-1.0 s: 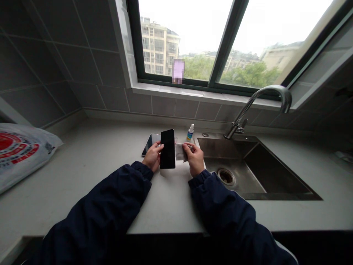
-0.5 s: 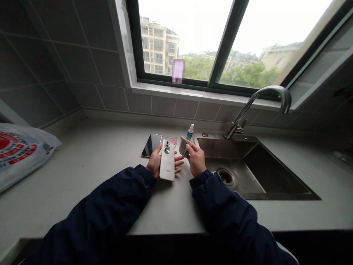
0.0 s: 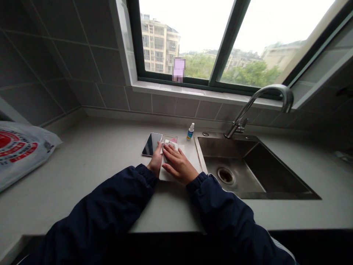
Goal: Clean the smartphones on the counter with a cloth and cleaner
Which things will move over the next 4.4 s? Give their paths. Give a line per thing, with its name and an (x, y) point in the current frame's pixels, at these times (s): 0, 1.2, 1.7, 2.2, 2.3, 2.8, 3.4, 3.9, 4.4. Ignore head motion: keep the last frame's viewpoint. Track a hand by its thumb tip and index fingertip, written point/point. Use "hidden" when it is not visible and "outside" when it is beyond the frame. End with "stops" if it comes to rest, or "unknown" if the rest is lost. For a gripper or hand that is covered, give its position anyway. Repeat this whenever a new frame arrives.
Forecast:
right hand: (164, 166)/(162, 149) (167, 161)/(164, 148) (167, 161)/(163, 148) (168, 159)/(165, 146) (169, 158)/(165, 148) (166, 162)/(164, 147) stops

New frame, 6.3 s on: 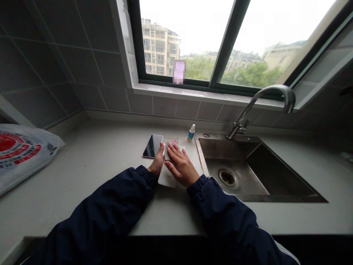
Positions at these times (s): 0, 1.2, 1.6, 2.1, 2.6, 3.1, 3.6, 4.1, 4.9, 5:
white-backed smartphone: (168, 164) hidden (171, 164) (168, 160) (165, 156) (170, 163) (169, 160) (168, 160) (170, 162) (169, 159)
small gray cleaning cloth: (169, 151) (163, 156) (172, 150) (175, 148) (165, 161) (174, 149) (171, 154) (169, 157) (172, 151) (168, 157)
right hand: (165, 163)/(164, 148) (159, 172)/(159, 151) (166, 161)/(169, 144) (172, 156)/(171, 144) (167, 165)/(161, 163) (171, 157)/(172, 144) (173, 154)/(168, 153) (172, 158)/(167, 154) (170, 157)/(168, 149) (170, 159)/(164, 157)

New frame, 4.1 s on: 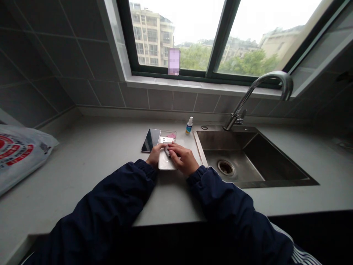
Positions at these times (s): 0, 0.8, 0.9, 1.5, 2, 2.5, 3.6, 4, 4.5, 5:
white-backed smartphone: (167, 153) (169, 155) (167, 153) (167, 156) (167, 158) (169, 161) (166, 155) (166, 156) (165, 152) (164, 153)
small gray cleaning cloth: (168, 151) (170, 144) (167, 150) (167, 145) (171, 144) (173, 142) (168, 145) (169, 146) (165, 149) (164, 149)
left hand: (167, 142)/(174, 139) (164, 137)/(178, 137) (159, 136)/(177, 137) (160, 137)/(178, 140) (163, 137)/(178, 138) (169, 139)/(180, 139) (159, 136)/(177, 139) (160, 137)/(177, 138) (154, 134)/(173, 137) (156, 134)/(174, 135)
right hand: (170, 151)/(165, 148) (168, 150)/(166, 143) (168, 152)/(162, 151) (166, 155)/(162, 146) (167, 153)/(165, 141) (169, 149)/(169, 139) (167, 153)/(164, 143) (168, 151)/(166, 142) (165, 156)/(161, 147) (164, 158)/(160, 147)

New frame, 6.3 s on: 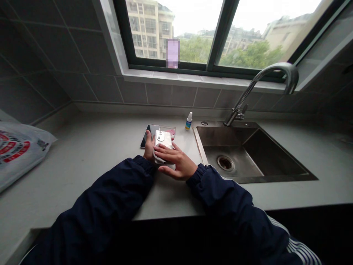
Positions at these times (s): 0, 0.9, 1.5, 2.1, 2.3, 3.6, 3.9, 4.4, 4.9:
white-backed smartphone: (163, 147) (165, 149) (166, 153) (164, 149) (164, 148) (163, 148) (158, 143) stops
small gray cleaning cloth: (158, 155) (160, 149) (166, 145) (165, 147) (169, 143) (159, 153) (159, 151) (150, 159) (161, 156)
left hand: (147, 131)/(169, 133) (153, 131)/(174, 135) (156, 131)/(175, 134) (151, 131)/(171, 131) (149, 130)/(169, 130) (147, 130)/(168, 131) (140, 130)/(165, 131) (139, 130)/(161, 129) (137, 131)/(159, 128)
right hand: (159, 169)/(152, 153) (159, 164)/(154, 148) (162, 153)/(162, 140) (162, 155)/(160, 143) (166, 150)/(165, 143) (159, 166)/(153, 151) (159, 163)/(155, 153) (155, 173)/(146, 159) (162, 157)/(156, 157)

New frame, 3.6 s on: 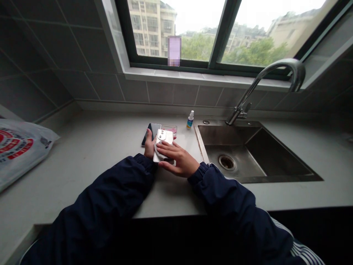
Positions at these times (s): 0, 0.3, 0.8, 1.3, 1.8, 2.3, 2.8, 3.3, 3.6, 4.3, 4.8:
white-backed smartphone: (164, 146) (159, 142) (158, 144) (156, 142) (156, 142) (167, 148) (171, 155) (168, 153) (169, 157) (167, 151) (162, 144)
small gray cleaning cloth: (159, 152) (159, 150) (151, 158) (162, 155) (162, 151) (169, 142) (179, 135) (183, 137) (182, 138) (176, 137) (160, 152)
left hand: (148, 129)/(169, 130) (141, 128)/(166, 130) (140, 128)/(162, 128) (138, 129)/(160, 127) (139, 129)/(160, 125) (156, 130)/(175, 130) (176, 142)/(185, 142) (169, 138)/(183, 144) (171, 140)/(184, 147) (166, 135)/(175, 135) (156, 133)/(170, 132)
right hand: (160, 165)/(154, 150) (160, 162)/(155, 152) (155, 171)/(147, 158) (163, 156)/(157, 155) (163, 157)/(159, 154) (167, 149)/(166, 136) (176, 138)/(175, 129) (182, 135)/(179, 131) (181, 133)/(180, 141) (173, 141)/(171, 135) (156, 171)/(154, 152)

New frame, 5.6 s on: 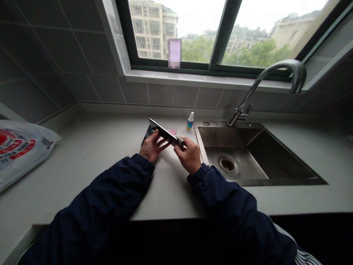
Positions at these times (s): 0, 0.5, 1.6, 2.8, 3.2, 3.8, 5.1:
white-backed smartphone: (165, 133) (163, 135) (171, 149) (166, 145) (168, 147) (171, 151) (172, 154)
small gray cleaning cloth: (180, 144) (177, 153) hidden (159, 152) (167, 142) (173, 133) (175, 137)
left hand: (158, 129)/(161, 130) (150, 126)/(164, 123) (163, 133)/(178, 135) (147, 131)/(171, 135) unknown

